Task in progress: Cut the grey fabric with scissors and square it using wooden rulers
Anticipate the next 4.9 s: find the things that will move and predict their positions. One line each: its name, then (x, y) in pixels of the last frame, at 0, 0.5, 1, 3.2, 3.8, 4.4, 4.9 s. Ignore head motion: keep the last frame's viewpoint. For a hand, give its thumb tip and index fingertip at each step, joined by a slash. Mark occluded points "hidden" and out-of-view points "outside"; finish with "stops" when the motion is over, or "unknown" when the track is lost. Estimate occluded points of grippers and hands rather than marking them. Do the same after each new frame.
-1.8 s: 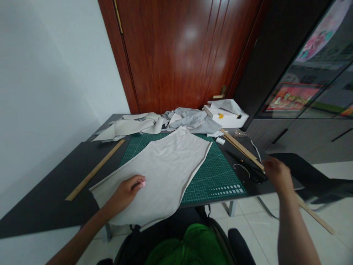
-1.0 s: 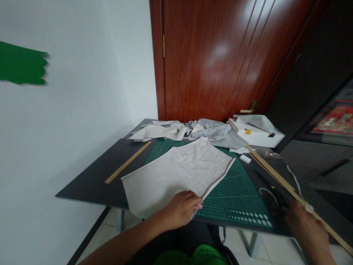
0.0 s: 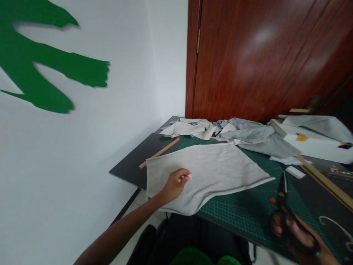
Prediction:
light grey fabric piece: (201, 173) (201, 173) (201, 173) (221, 170) stops
black scissors: (285, 208) (254, 200) (249, 200) (243, 251) (235, 239) (233, 240) (232, 241)
pink tailor's chalk: (189, 176) hidden hidden (148, 156) stops
left hand: (188, 175)/(189, 176) (142, 154)/(143, 154) (146, 155)/(146, 151) (222, 207)/(224, 207) (224, 208)/(226, 206) (223, 206)/(226, 206) (218, 199)/(221, 203)
right hand: (286, 215)/(272, 202) (254, 218)/(253, 199) (247, 211)/(248, 196) outside/(239, 264) (237, 259)/(230, 250) (232, 259)/(230, 249) (232, 259)/(229, 249)

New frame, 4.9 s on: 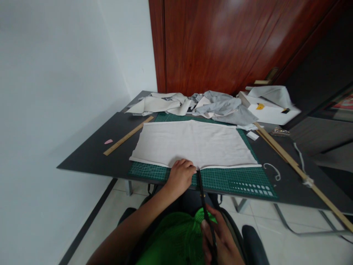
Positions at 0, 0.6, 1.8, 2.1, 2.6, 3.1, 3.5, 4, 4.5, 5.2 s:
black scissors: (205, 206) (205, 207) (205, 193) (205, 195) (206, 199) (206, 199) (205, 194) stops
left hand: (193, 171)/(196, 173) (193, 170)/(196, 174) (191, 174)/(195, 176) (193, 175)/(195, 178) (212, 181)/(204, 166) (210, 187)/(205, 166) (203, 182)/(194, 161) (205, 195)/(193, 165) (206, 199)/(192, 164) (206, 195)/(192, 165)
right hand: (205, 218)/(203, 208) (204, 218)/(202, 207) (204, 202)/(204, 195) (205, 204)/(204, 197) (203, 204)/(203, 196) (205, 204)/(203, 196) stops

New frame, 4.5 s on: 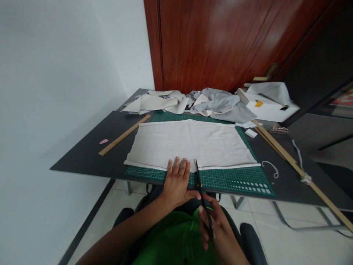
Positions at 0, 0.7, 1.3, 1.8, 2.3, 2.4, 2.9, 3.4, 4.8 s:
light grey fabric piece: (191, 144) (190, 145) (189, 155) stops
black scissors: (202, 196) (202, 196) (205, 209) (201, 199) (201, 197) (201, 196) (200, 196) (200, 192) (199, 193)
left hand: (204, 198)/(190, 163) (204, 194)/(190, 165) (197, 227)/(188, 180) (183, 187)/(180, 180) (180, 183)/(180, 186) (180, 184)/(181, 186) stops
right hand: (200, 206)/(199, 196) (202, 206)/(200, 198) (209, 226)/(206, 216) (202, 213)/(201, 203) (205, 209)/(203, 198) (203, 208)/(201, 197) (203, 207)/(200, 197) (204, 203)/(201, 195) (200, 205)/(199, 195)

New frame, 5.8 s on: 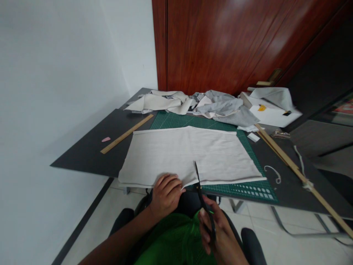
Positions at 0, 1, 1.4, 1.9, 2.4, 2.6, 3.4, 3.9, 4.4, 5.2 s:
light grey fabric piece: (191, 155) (190, 158) (188, 163) stops
black scissors: (201, 197) (205, 201) (207, 201) (206, 197) (205, 189) (205, 188) (204, 189) (205, 190) (206, 191) (208, 198)
left hand: (184, 188)/(184, 189) (185, 192)/(185, 193) (190, 203)/(189, 204) (186, 200)/(187, 202) stops
right hand: (203, 209)/(201, 198) (212, 216)/(206, 205) (216, 215)/(208, 205) (214, 210)/(208, 201) (210, 197)/(205, 190) (209, 195)/(205, 189) (208, 197)/(204, 191) (207, 199)/(204, 191) (206, 200)/(206, 190) (217, 216)/(211, 203)

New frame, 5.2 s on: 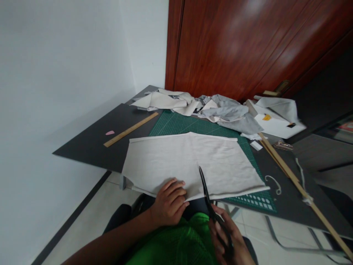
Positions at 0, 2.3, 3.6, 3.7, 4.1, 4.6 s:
light grey fabric piece: (192, 166) (197, 172) stops
black scissors: (208, 202) hidden (204, 185) stops
left hand: (186, 202)/(187, 203) (199, 149)/(202, 147) (195, 157)/(200, 143) (195, 157)/(200, 144) (195, 153)/(200, 144) (194, 149)/(200, 144)

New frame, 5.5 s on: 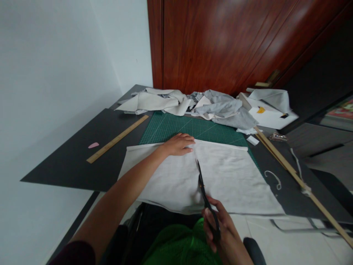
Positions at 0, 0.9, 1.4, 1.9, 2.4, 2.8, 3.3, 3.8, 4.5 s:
black scissors: (204, 195) (205, 197) (204, 183) (202, 180) (201, 180) (201, 181) (202, 182) (202, 182) (200, 170)
left hand: (191, 151)/(196, 146) (191, 150)/(196, 146) (190, 145)/(194, 142) stops
right hand: (207, 210)/(204, 200) (210, 208)/(207, 200) (208, 191)/(206, 189) (203, 187)/(204, 184) (203, 188)/(203, 183) (203, 189)/(202, 184) (203, 189)/(202, 184) (205, 189)/(204, 184) (201, 174)/(203, 173)

